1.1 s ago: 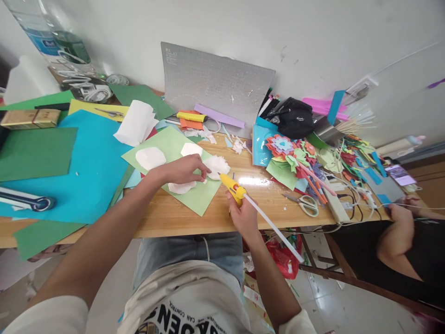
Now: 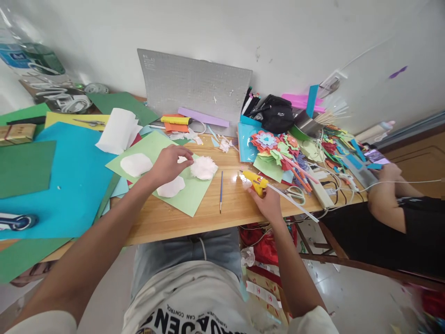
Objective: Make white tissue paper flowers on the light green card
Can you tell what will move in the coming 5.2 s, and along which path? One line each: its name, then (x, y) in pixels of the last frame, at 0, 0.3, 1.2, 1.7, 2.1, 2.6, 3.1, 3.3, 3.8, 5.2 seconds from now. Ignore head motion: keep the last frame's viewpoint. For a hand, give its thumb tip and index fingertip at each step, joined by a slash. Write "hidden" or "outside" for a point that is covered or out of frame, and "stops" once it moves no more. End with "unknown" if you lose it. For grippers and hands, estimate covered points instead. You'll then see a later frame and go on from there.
thin blue craft tool: (221, 191) (221, 191) (222, 194) (214, 197) (219, 200) (214, 189) (211, 186) (210, 185) (209, 185) (210, 194)
left hand: (194, 162)/(192, 164) (191, 159)/(189, 161) (195, 176)/(193, 178) (193, 175)/(192, 178) (192, 175)/(192, 178) (193, 175)/(191, 178) (194, 176)/(192, 177) (193, 177)/(192, 177) (192, 180)/(191, 178) (193, 174)/(191, 175)
right hand: (249, 188)/(254, 188) (269, 197)/(271, 196) (224, 198)/(223, 198) (222, 201)/(220, 201) (228, 200)/(225, 201) (215, 194)/(212, 193) (212, 190)/(209, 189) (212, 190)/(209, 189) (210, 187)/(206, 186) (213, 198)/(207, 197)

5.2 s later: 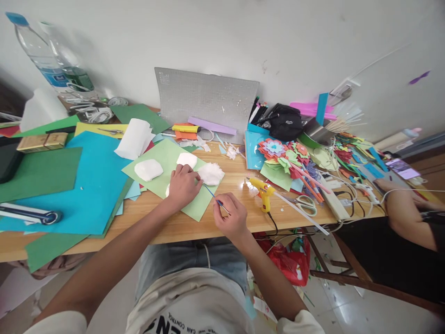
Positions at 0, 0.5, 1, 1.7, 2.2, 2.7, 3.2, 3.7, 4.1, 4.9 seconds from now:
thin blue craft tool: (216, 199) (234, 193) (235, 193) (238, 194) (238, 174) (237, 172) (239, 190) (231, 192) (226, 191) (223, 189)
small white tissue petal: hidden hidden hidden (230, 141) (220, 172) (222, 171) hidden hidden hidden hidden
left hand: (201, 180)/(199, 181) (216, 154)/(219, 155) (230, 147)/(230, 146) (228, 140)/(226, 140) (221, 172)/(217, 174) (223, 169)/(221, 168) (206, 184)/(204, 186) (204, 179)/(203, 181) (203, 179)/(201, 181) (204, 185)/(200, 178)
right hand: (218, 204)/(213, 203) (238, 208)/(230, 199) (237, 207)/(231, 199) (240, 207)/(234, 198) (226, 175)/(226, 172) (224, 168)/(226, 170) (237, 192)/(232, 184) (230, 192)/(224, 194) (226, 192)/(220, 193) (223, 190)/(217, 189)

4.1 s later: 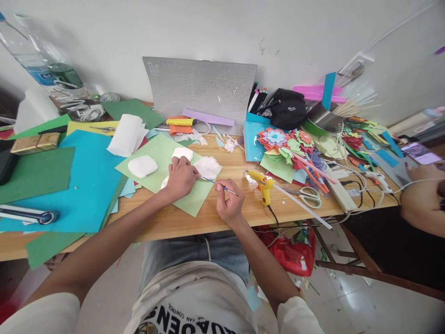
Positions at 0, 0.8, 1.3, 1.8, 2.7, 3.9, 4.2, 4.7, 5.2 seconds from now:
thin blue craft tool: (220, 186) (218, 184) (219, 184) (216, 179) (213, 173) (214, 176) (228, 181) (246, 196) (248, 196)
left hand: (198, 174)/(197, 176) (199, 180)/(195, 173) (201, 185)/(195, 167) (200, 187)/(194, 168) (201, 174)/(198, 167) (198, 172)/(199, 165) (200, 169)/(200, 162) (230, 136)/(237, 137) (235, 135)/(236, 138)
right hand: (220, 187)/(214, 187) (217, 185)/(211, 184) (217, 184)/(212, 184) (214, 179)/(210, 179) (213, 173)/(209, 176) (212, 178)/(208, 179) (226, 182)/(220, 183) (246, 199)/(239, 198) (247, 198)/(241, 196)

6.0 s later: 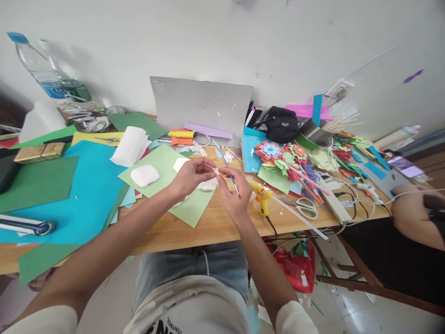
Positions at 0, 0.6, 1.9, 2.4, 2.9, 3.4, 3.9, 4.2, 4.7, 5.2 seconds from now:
thin blue craft tool: (232, 176) (232, 179) (221, 191) (209, 173) (216, 173) (226, 207) (224, 197) (217, 194) (214, 194) (231, 198)
left hand: (219, 176)/(215, 170) (216, 172)/(212, 176) (199, 188)/(198, 183) (198, 198)/(197, 178) (198, 199)/(196, 178) (193, 201)/(193, 183) (200, 188)/(200, 188) (199, 188)/(200, 188) (199, 188)/(199, 188) (200, 170)/(201, 171)
right hand: (221, 177)/(221, 173) (225, 174)/(223, 171) (218, 189)/(212, 192) (205, 173)/(206, 181) (208, 168)/(211, 180) (226, 202)/(220, 207) (221, 193)/(215, 198) (216, 190)/(211, 196) (213, 190)/(208, 196) (233, 206)/(225, 199)

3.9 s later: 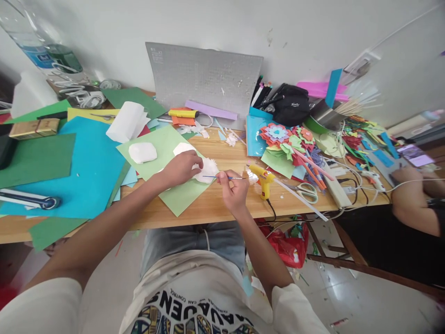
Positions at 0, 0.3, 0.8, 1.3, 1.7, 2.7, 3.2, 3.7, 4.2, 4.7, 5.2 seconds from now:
yellow hot glue gun: (263, 176) (263, 176) (263, 176) (263, 176) (263, 176) (265, 176) (263, 176) (272, 178) (221, 188) (214, 186) (216, 186)
thin blue craft tool: (225, 177) (218, 173) (214, 173) (232, 179) (219, 176) stops
small white tissue petal: hidden hidden hidden hidden hidden (213, 117) (202, 135) (216, 131) (188, 147) (187, 151) (188, 152)
left hand: (201, 169)/(201, 170) (200, 169)/(201, 170) (200, 169)/(200, 170) (201, 150)/(202, 151) (223, 134)/(228, 133) (216, 113)/(214, 113) (206, 139)/(203, 136) (215, 137)/(216, 136) (192, 148)/(190, 147) (189, 152)/(189, 150) (190, 154)/(191, 152)
right hand: (223, 174)/(216, 179) (217, 170)/(212, 177) (214, 171)/(209, 177) (234, 187)/(226, 181) (237, 194)/(227, 184) (263, 190)/(270, 185) (257, 184)/(261, 189) (262, 186)/(259, 187) (223, 196)/(222, 193) (217, 194)/(218, 191) (218, 192)/(219, 191)

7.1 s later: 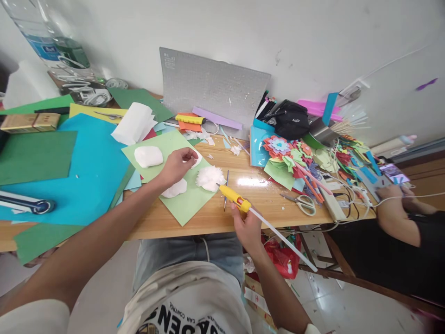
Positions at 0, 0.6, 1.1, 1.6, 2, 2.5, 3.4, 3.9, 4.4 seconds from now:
yellow hot glue gun: (236, 199) (270, 180) (266, 186) stops
thin blue craft tool: (227, 183) (227, 183) (227, 183) (227, 183) (227, 183) (237, 181) (245, 204) (233, 192) (227, 193)
small white tissue petal: (195, 158) (194, 158) (198, 157) (198, 157) (198, 158) (206, 155) hidden hidden hidden
left hand: (197, 161)/(196, 160) (199, 155)/(195, 156) (201, 160)/(196, 156) (201, 163)/(197, 156) (202, 160)/(198, 158) (208, 159)/(202, 156) (216, 179)/(218, 181) (215, 178)/(219, 177) (214, 178)/(219, 177)
right hand: (233, 205)/(231, 203) (266, 184)/(264, 182) (257, 191)/(264, 185) (258, 199)/(265, 193) (279, 223)/(280, 224) (236, 193)/(236, 192) (241, 205)/(235, 201) (233, 196)/(227, 191) (228, 195)/(223, 191)

